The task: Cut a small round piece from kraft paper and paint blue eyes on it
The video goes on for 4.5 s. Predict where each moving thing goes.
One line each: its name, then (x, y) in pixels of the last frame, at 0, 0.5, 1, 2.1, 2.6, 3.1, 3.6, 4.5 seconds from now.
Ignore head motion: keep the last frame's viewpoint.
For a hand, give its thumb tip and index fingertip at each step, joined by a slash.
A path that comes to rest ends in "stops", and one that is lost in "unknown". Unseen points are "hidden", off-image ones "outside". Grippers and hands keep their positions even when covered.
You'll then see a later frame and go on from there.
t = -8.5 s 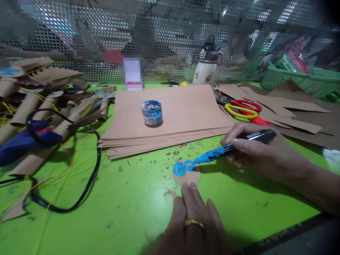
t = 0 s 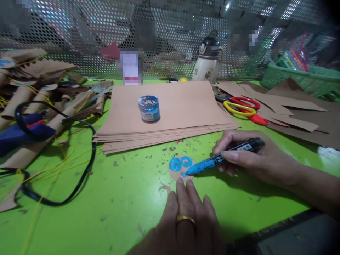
black marker with blue paint-covered tip: (223, 157) (232, 138) (228, 122) (227, 121) (171, 69) (154, 78) (218, 134) (219, 147)
right hand: (218, 154)/(219, 158) (232, 132)/(233, 137) (230, 125)/(224, 118) (234, 118)/(227, 118) (166, 51)/(170, 68) (147, 62)/(157, 75) (224, 112)/(222, 123) (221, 132)/(222, 138)

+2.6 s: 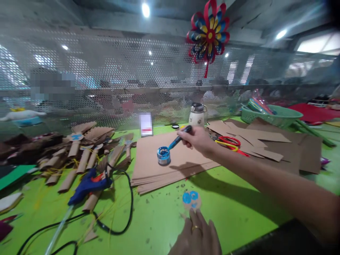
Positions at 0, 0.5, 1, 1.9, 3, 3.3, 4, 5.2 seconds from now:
black marker with blue paint-covered tip: (180, 138) (170, 141) (210, 173) (213, 181) stops
left hand: (206, 232)/(211, 223) outside/(215, 224) outside/(215, 223) (214, 245)/(214, 224) (214, 239)/(214, 223) stops
right hand: (177, 132)/(179, 137) (167, 134)/(172, 138) (210, 161)/(212, 166) (211, 172)/(214, 175) (209, 173)/(214, 177) (210, 172)/(215, 178) (209, 174)/(211, 178) (209, 174)/(212, 178)

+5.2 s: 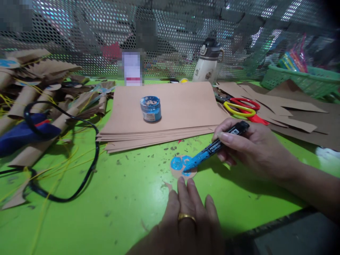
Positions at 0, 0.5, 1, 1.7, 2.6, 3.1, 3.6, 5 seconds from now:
left hand: (203, 223)/(208, 199) (205, 223)/(208, 199) (204, 218)/(209, 197) (206, 224)/(210, 199) (204, 224)/(209, 199) (212, 230)/(209, 200) (206, 224)/(210, 199) (203, 221)/(209, 199)
right hand: (216, 136)/(218, 141) (216, 137)/(218, 143) (216, 138)/(218, 144) (220, 135)/(221, 142) (217, 134)/(221, 142) (220, 135)/(223, 142) stops

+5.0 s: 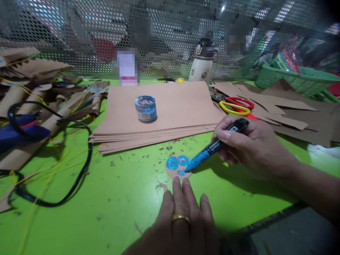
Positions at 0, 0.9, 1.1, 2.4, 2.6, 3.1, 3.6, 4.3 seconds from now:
right hand: (214, 132)/(219, 139) (214, 135)/(219, 142) (214, 134)/(219, 142) (214, 137)/(220, 144) (213, 136)/(219, 144) (216, 132)/(221, 139) (214, 133)/(219, 141) (212, 137)/(213, 143)

